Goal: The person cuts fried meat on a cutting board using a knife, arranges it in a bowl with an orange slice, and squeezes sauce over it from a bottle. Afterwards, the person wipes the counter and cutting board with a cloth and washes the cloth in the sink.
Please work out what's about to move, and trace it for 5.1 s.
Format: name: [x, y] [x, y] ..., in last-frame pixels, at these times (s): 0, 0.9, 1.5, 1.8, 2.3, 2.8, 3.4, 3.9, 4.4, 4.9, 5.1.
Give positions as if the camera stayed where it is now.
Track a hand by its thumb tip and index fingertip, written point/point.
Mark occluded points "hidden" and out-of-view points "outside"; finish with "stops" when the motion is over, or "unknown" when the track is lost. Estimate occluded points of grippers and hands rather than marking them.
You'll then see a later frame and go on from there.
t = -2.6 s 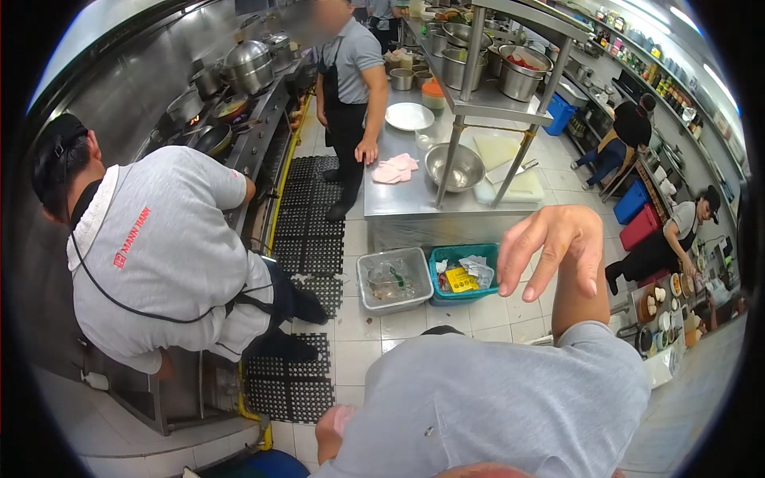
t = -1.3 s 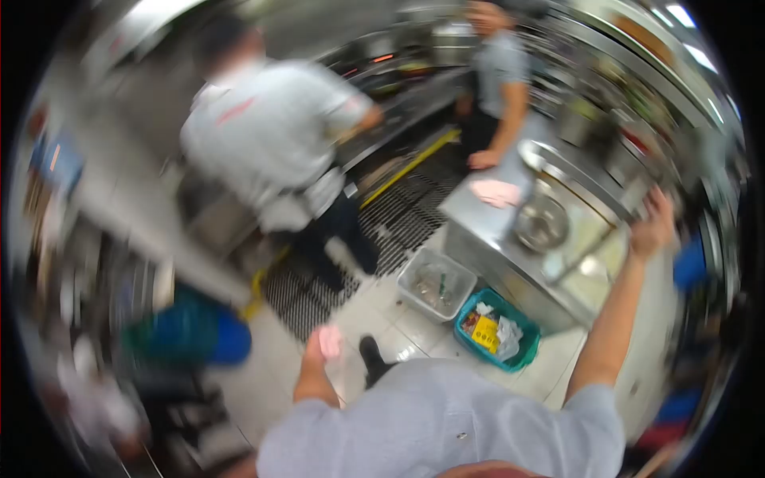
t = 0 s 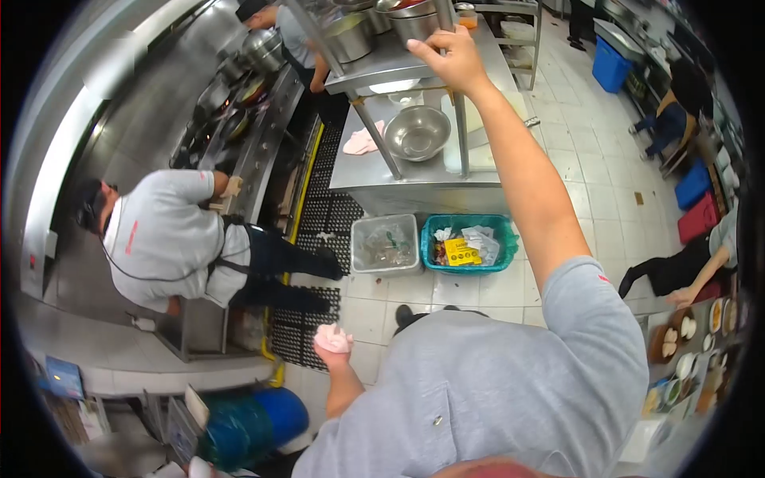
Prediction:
pink cloth: [333, 338] [351, 413] [301, 382] [265, 378] [220, 372] [181, 345] [184, 308] [158, 292] [145, 306] [140, 314] [137, 317]
left hand: [328, 327]/[331, 329] [336, 419]/[337, 412] [288, 384]/[290, 379] [254, 382]/[257, 376] [214, 375]/[214, 370] [176, 341]/[176, 340] [179, 301]/[182, 301] [154, 292]/[155, 293] [136, 307]/[139, 308] [143, 321]/[145, 322] [140, 325]/[141, 326]
right hand: [410, 47]/[426, 54] [277, 249]/[278, 243] [360, 260]/[363, 259] [286, 294]/[284, 296] [212, 345]/[213, 348] [210, 335]/[212, 336] [205, 315]/[208, 316] [149, 294]/[151, 294] [141, 302]/[145, 300] [135, 312]/[138, 308] [132, 314]/[134, 311]

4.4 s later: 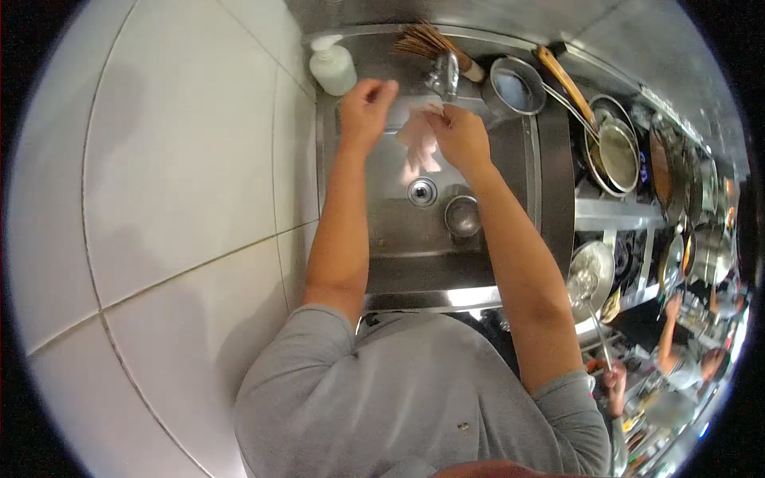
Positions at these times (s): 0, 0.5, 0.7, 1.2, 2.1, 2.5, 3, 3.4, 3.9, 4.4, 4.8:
pink cloth: [420, 139] [373, 105] [361, 108] [359, 152] [336, 119] [370, 164] [412, 172] [456, 155] [428, 186] [429, 179] [436, 168]
left hand: [398, 88]/[393, 89] [349, 116]/[346, 115] [329, 110]/[326, 110] [378, 117]/[373, 117] [329, 84]/[336, 81] [374, 123]/[378, 139] [440, 144]/[439, 156] [519, 160]/[512, 158] [428, 152]/[452, 157] [462, 157]/[470, 162] [479, 171]/[479, 168]
right hand: [429, 116]/[436, 121] [377, 94]/[399, 98] [363, 102]/[382, 101] [321, 98]/[316, 91] [319, 49]/[320, 33] [415, 105]/[422, 107] [429, 106]/[422, 116] [470, 141]/[468, 140] [428, 138]/[433, 140] [421, 147]/[427, 147] [438, 130]/[444, 128]

